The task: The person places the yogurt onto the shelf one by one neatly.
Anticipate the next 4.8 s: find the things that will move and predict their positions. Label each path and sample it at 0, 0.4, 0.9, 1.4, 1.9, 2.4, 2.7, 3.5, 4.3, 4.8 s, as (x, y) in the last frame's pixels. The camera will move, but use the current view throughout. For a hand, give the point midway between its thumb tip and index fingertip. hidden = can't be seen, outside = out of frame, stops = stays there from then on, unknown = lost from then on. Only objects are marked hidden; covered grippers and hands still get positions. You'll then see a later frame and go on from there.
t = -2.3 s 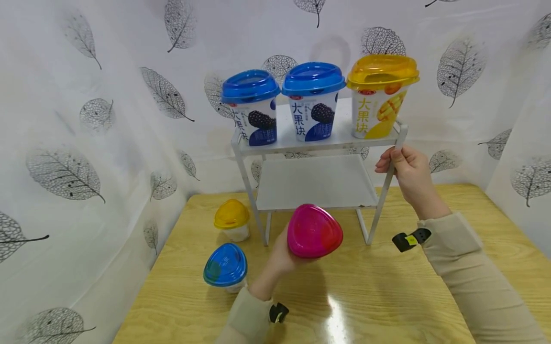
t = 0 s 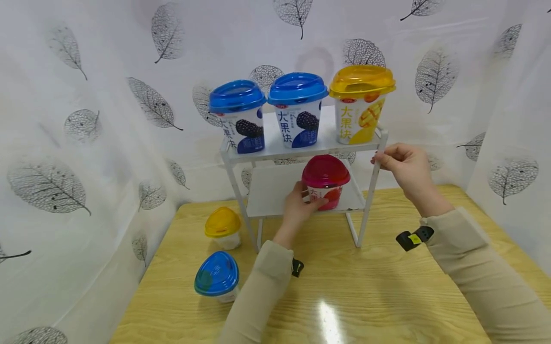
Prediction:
yogurt cup with pink lid: (325, 182) (341, 180) (349, 178) stops
left hand: (319, 189) (333, 187) (342, 185) (346, 183) (346, 184) (322, 195) (305, 214) (217, 258) (223, 265) (221, 263)

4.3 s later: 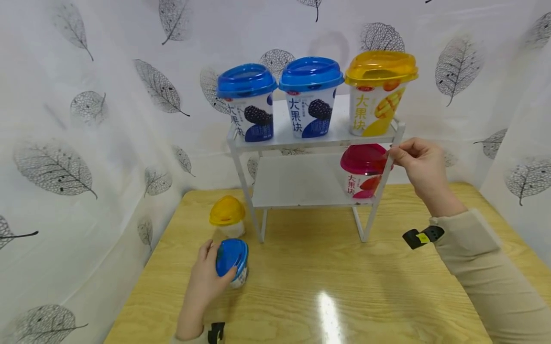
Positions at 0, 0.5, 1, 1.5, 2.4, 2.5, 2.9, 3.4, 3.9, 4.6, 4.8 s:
yogurt cup with blue lid: (232, 263) (231, 262) (234, 257) (235, 257) (235, 256) (235, 256) (236, 255) (246, 255) (272, 242) (301, 189) (305, 183)
left hand: (227, 255) (226, 252) (225, 251) (222, 250) (230, 259) (232, 259) (234, 258) (246, 256) (271, 244) (298, 195) (302, 189)

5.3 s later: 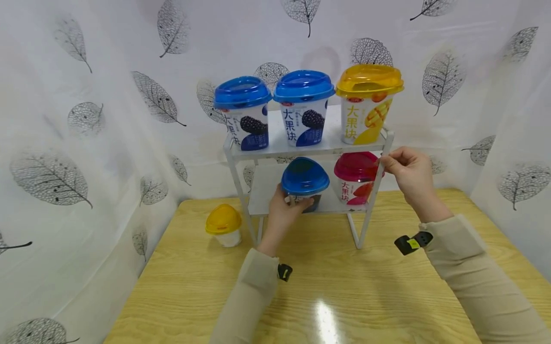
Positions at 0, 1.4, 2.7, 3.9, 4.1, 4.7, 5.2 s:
left hand: (301, 189) (305, 184) (277, 234) (227, 214) (228, 213) (222, 217) (221, 218)

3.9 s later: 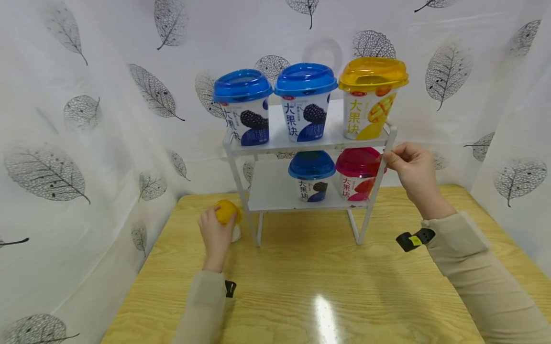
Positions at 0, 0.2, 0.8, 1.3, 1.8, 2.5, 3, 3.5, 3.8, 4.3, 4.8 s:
yogurt cup with yellow lid: (227, 220) (227, 219) (225, 224) (224, 226) (222, 227) (221, 227) (221, 226) (227, 236) (240, 244) (256, 232) (267, 204)
left hand: (227, 210) (227, 209) (222, 213) (220, 215) (217, 218) (212, 225) (222, 231) (226, 243) (238, 251) (254, 236) (263, 210)

